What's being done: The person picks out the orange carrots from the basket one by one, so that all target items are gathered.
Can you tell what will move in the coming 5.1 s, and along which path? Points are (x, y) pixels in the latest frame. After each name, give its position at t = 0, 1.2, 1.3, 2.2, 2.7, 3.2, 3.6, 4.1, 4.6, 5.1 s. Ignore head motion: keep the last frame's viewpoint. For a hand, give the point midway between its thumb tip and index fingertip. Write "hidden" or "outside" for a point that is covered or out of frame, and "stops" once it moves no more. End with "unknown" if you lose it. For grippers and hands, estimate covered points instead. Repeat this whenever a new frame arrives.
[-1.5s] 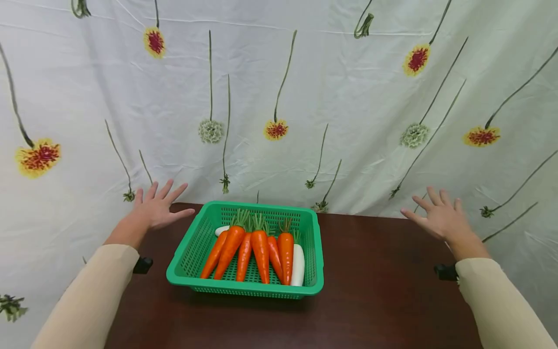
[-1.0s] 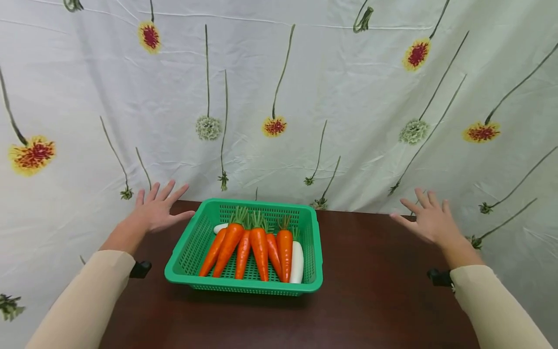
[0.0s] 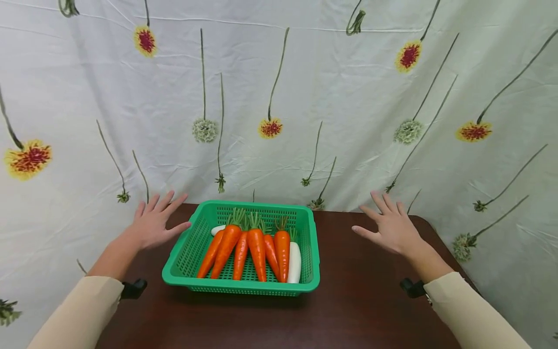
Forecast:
left hand: (179, 208) (178, 218) (178, 218) (177, 227) stops
right hand: (347, 217) (296, 228) (294, 228) (272, 224) (264, 226) (265, 230) (265, 232) stops

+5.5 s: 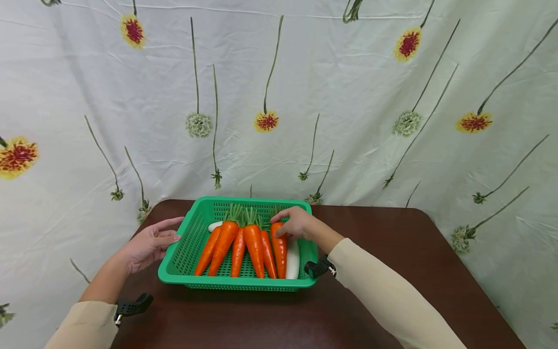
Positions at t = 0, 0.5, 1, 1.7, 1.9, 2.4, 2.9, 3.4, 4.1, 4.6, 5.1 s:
orange carrot: (280, 248) (283, 242) (291, 237) (306, 231) (313, 230) (326, 229) (332, 237) (332, 247) (332, 256) stops
right hand: (262, 229) (265, 221) (272, 214) (293, 206) (300, 205) (313, 207) (321, 215) (321, 226) (318, 237) stops

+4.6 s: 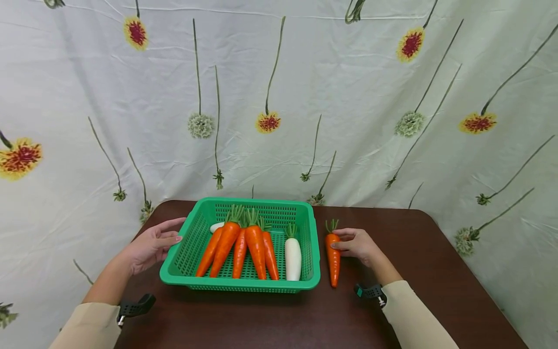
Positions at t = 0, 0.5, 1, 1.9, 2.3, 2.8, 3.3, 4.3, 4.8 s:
right hand: (320, 239) (321, 238) (322, 238) (323, 233) (320, 224) (306, 218) (291, 216) (253, 220) (244, 227)

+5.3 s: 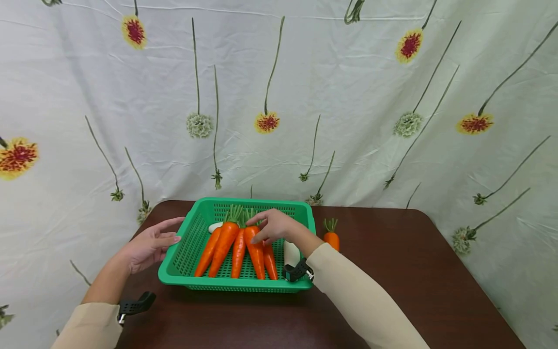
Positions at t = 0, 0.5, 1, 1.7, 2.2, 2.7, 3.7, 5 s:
orange carrot: (255, 249) (255, 249) (255, 249) (258, 248) (262, 245) (268, 239) (293, 232) (334, 238)
right hand: (238, 234) (236, 235) (237, 235) (240, 233) (243, 228) (251, 219) (276, 210) (324, 216)

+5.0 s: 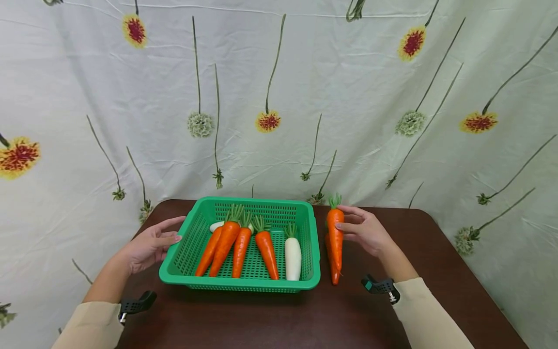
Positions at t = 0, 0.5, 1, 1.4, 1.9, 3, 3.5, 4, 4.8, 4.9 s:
orange carrot: (336, 238) (345, 246) (348, 251) (348, 255) (350, 255) (350, 256) (353, 252) stops
right hand: (325, 216) (333, 226) (336, 232) (336, 237) (337, 237) (338, 238) (338, 236) (335, 227) (303, 217) (298, 216)

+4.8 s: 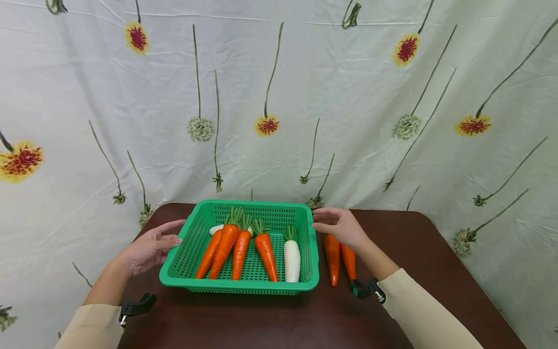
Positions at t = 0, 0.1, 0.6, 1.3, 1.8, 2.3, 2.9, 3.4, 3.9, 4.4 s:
right hand: (302, 219) (297, 218) (272, 219) (249, 221) (245, 230) (246, 237) stops

